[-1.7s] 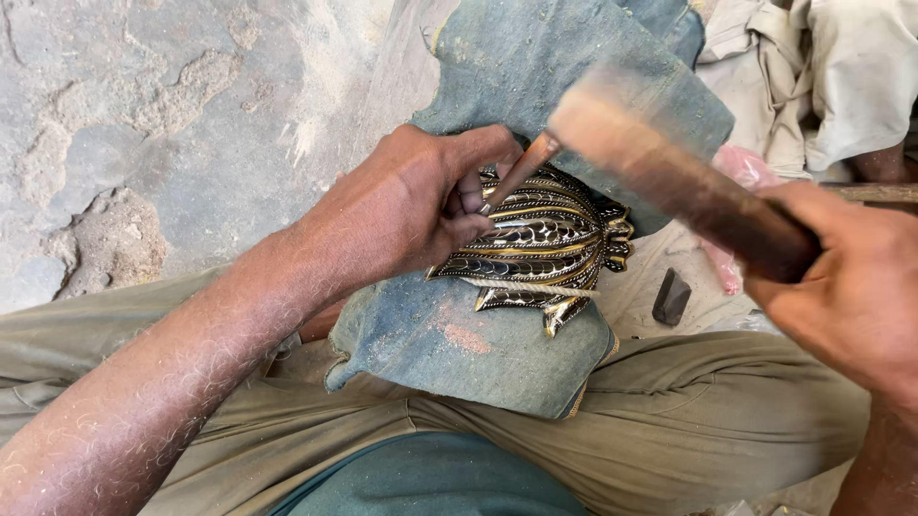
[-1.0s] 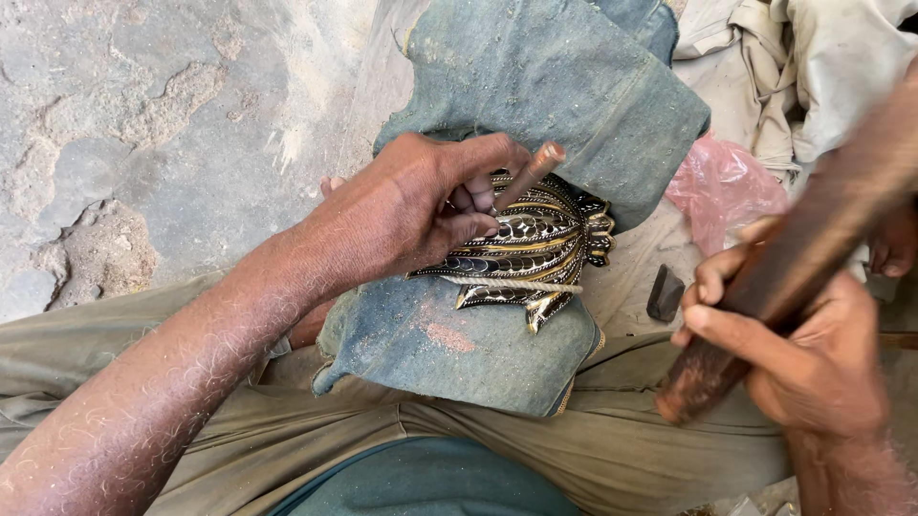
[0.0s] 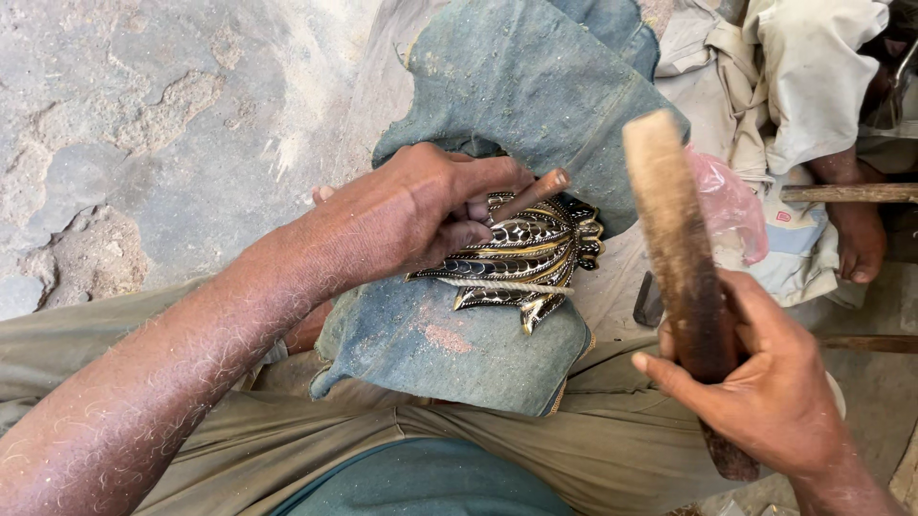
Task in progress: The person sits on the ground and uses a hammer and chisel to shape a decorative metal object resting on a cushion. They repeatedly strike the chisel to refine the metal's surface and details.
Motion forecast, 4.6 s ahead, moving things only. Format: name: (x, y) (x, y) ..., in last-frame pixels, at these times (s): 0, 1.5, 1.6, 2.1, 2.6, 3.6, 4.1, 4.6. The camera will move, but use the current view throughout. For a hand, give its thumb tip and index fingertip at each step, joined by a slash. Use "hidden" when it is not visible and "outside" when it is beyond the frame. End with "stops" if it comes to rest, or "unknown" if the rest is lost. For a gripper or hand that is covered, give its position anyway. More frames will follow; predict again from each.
flat wooden mallet stick: (688, 287) (764, 240) (648, 262) (648, 249) (696, 261) (754, 236) (701, 248) (700, 252)
left hand: (480, 240)/(534, 183) (470, 235)/(513, 201) (474, 241)/(508, 205) (482, 235)/(529, 199) (485, 236)/(538, 196) (473, 237)/(525, 196) stops
right hand: (647, 359)/(679, 301) (640, 326)/(668, 285) (637, 338)/(659, 296) (641, 334)/(666, 297) (637, 333)/(668, 301) (647, 329)/(671, 292) (652, 332)/(682, 299) (657, 331)/(685, 306)

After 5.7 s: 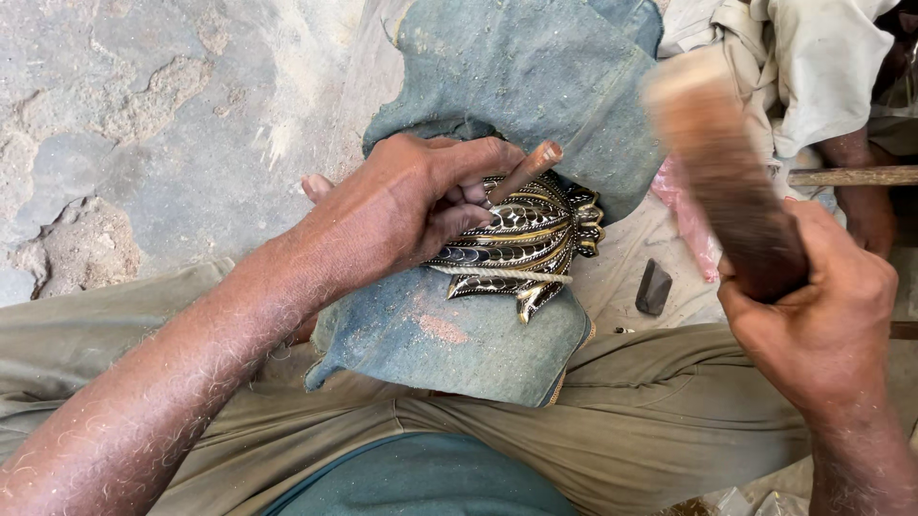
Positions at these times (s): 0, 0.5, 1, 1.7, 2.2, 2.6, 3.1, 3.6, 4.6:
small metal chisel: (522, 175) (523, 176) (513, 181) (519, 179) (523, 181) (512, 183) (516, 184) (521, 184) (533, 195)
flat wooden mallet stick: (732, 193) (814, 152) (758, 152) (791, 134) (767, 125) (783, 125) (824, 173) (737, 178) (871, 170)
left hand: (485, 217)/(524, 160) (486, 216)/(516, 168) (482, 220)/(520, 157) (487, 222)/(520, 158) (489, 221)/(518, 171) (487, 223)/(526, 152) (483, 227)/(522, 154) (482, 230)/(527, 165) (498, 230)/(535, 179)
right hand: (729, 271)/(748, 228) (707, 233)/(731, 182) (701, 237)/(727, 220) (686, 227)/(712, 186) (671, 201)/(698, 150) (674, 215)/(706, 157) (693, 243)/(737, 166) (707, 272)/(727, 229) (745, 263)/(791, 245)

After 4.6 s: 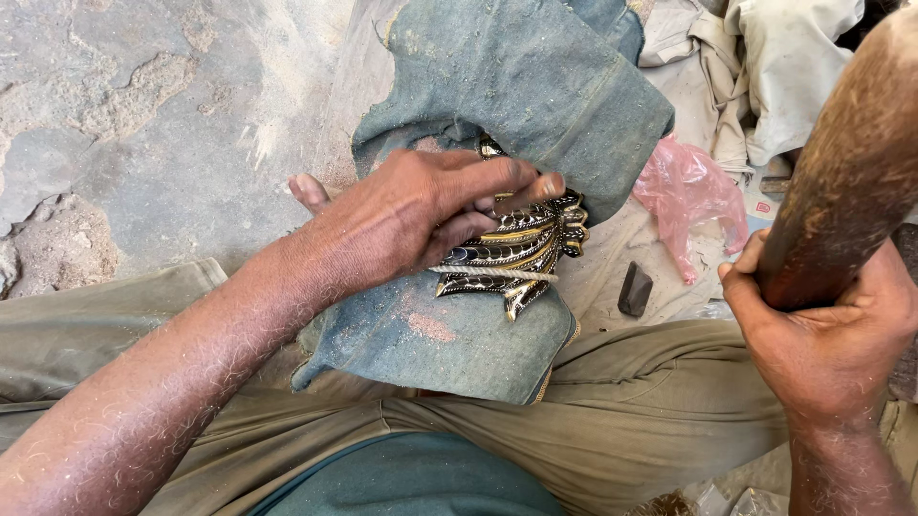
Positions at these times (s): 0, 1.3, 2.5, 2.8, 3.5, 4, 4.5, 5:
small metal chisel: (525, 198) (524, 216) (473, 335) (475, 366) (490, 331) (521, 314) (482, 178) (298, 110)
flat wooden mallet stick: (846, 172) (822, 212) (761, 253) (755, 260) (723, 324) (712, 274) (700, 217) (685, 151)
left hand: (492, 232)/(527, 182) (497, 246)/(544, 199) (500, 372)/(507, 336) (494, 393)/(488, 353) (492, 377)/(500, 317) (495, 327)/(511, 306) (465, 236)/(466, 187) (319, 177)/(315, 149)
right hand: (730, 263)/(774, 245) (703, 273)/(727, 237) (720, 238)/(762, 220) (715, 246)/(756, 231) (699, 231)/(756, 206) (586, 179)/(630, 140) (389, 134)/(409, 78) (589, 236)/(611, 198)

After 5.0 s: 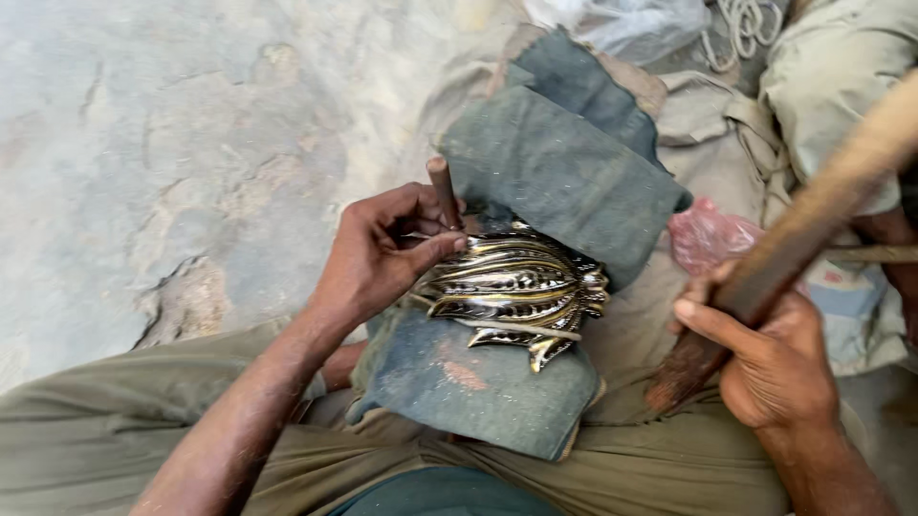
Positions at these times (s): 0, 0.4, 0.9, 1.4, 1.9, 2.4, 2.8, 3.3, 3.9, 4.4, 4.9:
small metal chisel: (446, 198) (540, 232) (562, 232) (537, 226) (531, 218) (538, 225) (538, 230) (535, 242) (501, 209) (499, 224) (553, 266)
flat wooden mallet stick: (789, 244) (846, 322) (810, 269) (808, 275) (839, 308) (780, 233) (720, 246) (682, 280) (828, 288) (762, 288) (758, 253)
left hand: (455, 248)/(454, 227) (526, 270)/(544, 230) (535, 268)/(570, 218) (517, 260)/(546, 212) (516, 257)/(538, 206) (515, 258)/(545, 204) (515, 266)/(549, 211) (510, 269)/(548, 224) (515, 242)/(518, 186) (501, 265)/(506, 224) (523, 300)/(562, 247)
right hand: (688, 314)/(711, 280) (807, 357)/(837, 285) (717, 356)/(745, 302) (723, 359)/(751, 301) (735, 358)/(775, 293) (743, 338)/(780, 266) (712, 327)/(744, 241) (727, 330)/(754, 279) (720, 304)/(791, 245) (740, 304)/(732, 267) (711, 316)/(731, 264)

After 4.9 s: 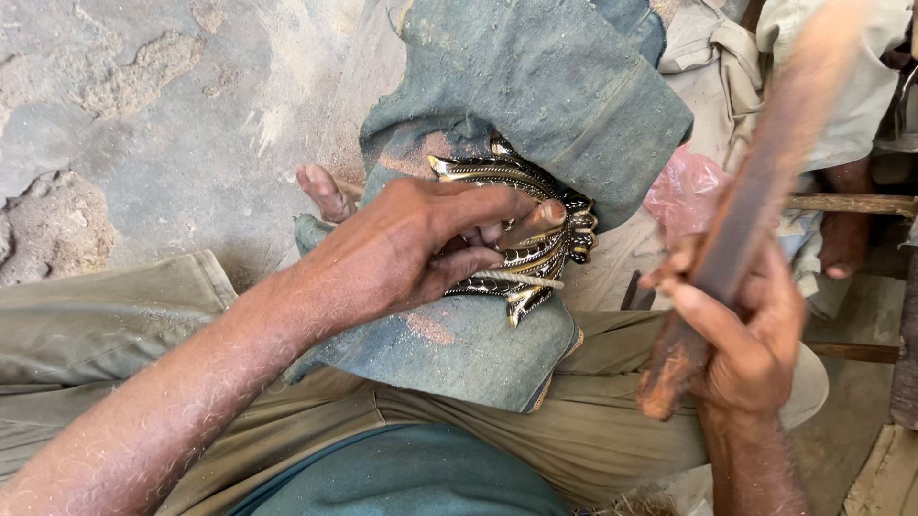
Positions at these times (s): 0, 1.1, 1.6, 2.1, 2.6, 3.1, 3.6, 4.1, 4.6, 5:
small metal chisel: (528, 226) (527, 252) (532, 257) (535, 253) (529, 250) (523, 250) (521, 251) (524, 246) (529, 253) (532, 249)
flat wooden mallet stick: (753, 208) (653, 269) (687, 260) (725, 268) (817, 252) (687, 257) (660, 262) (712, 246) (672, 264) (649, 239)
left hand: (491, 267)/(540, 204) (489, 276)/(541, 227) (494, 274)/(541, 240) (493, 271)/(543, 229) (491, 272)/(534, 227) (488, 272)/(530, 227) (484, 272)/(525, 226) (489, 270)/(544, 223) (492, 272)/(545, 234) (495, 274)/(549, 227)
right hand: (697, 279)/(718, 218) (690, 321)/(714, 282) (679, 315)/(701, 269) (694, 310)/(716, 279) (714, 306)/(741, 278) (701, 308)/(714, 279) (693, 304)/(709, 279) (701, 309)/(732, 278) (699, 304)/(718, 277) (671, 292)/(699, 260)

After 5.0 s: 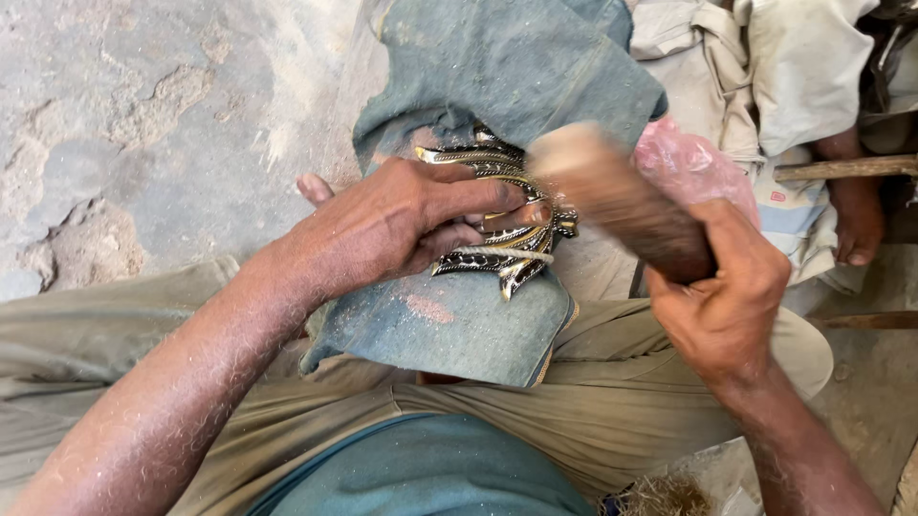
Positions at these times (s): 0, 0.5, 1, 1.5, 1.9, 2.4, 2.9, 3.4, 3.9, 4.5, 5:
small metal chisel: (512, 218) (304, 153) (178, 136) (425, 142) (420, 139) (432, 140) (458, 125) (481, 131) (414, 47) (475, 168) (480, 144)
flat wooden mallet stick: (628, 205) (769, 169) (743, 181) (776, 112) (651, 29) outside (798, 36) (823, 117) (833, 136) (690, 235) (711, 202)
left hand: (480, 245)/(526, 195) (353, 200)/(313, 123) (256, 147)/(202, 118) (443, 185)/(416, 158) (441, 181)/(411, 153) (444, 185)/(421, 156) (453, 176)/(452, 118) (460, 177)/(478, 123) (434, 132)/(420, 75) (448, 200)/(481, 153) (459, 189)/(475, 146)
right hand: (653, 255)/(677, 220) (656, 245)/(697, 201) (658, 228)/(690, 183) (648, 222)/(684, 166) (732, 121)/(747, 61) (688, 56)/outside (706, 145)/(741, 88) (731, 143)/(813, 69) (728, 173)/(769, 118) (647, 291)/(652, 237) (659, 293)/(673, 226)

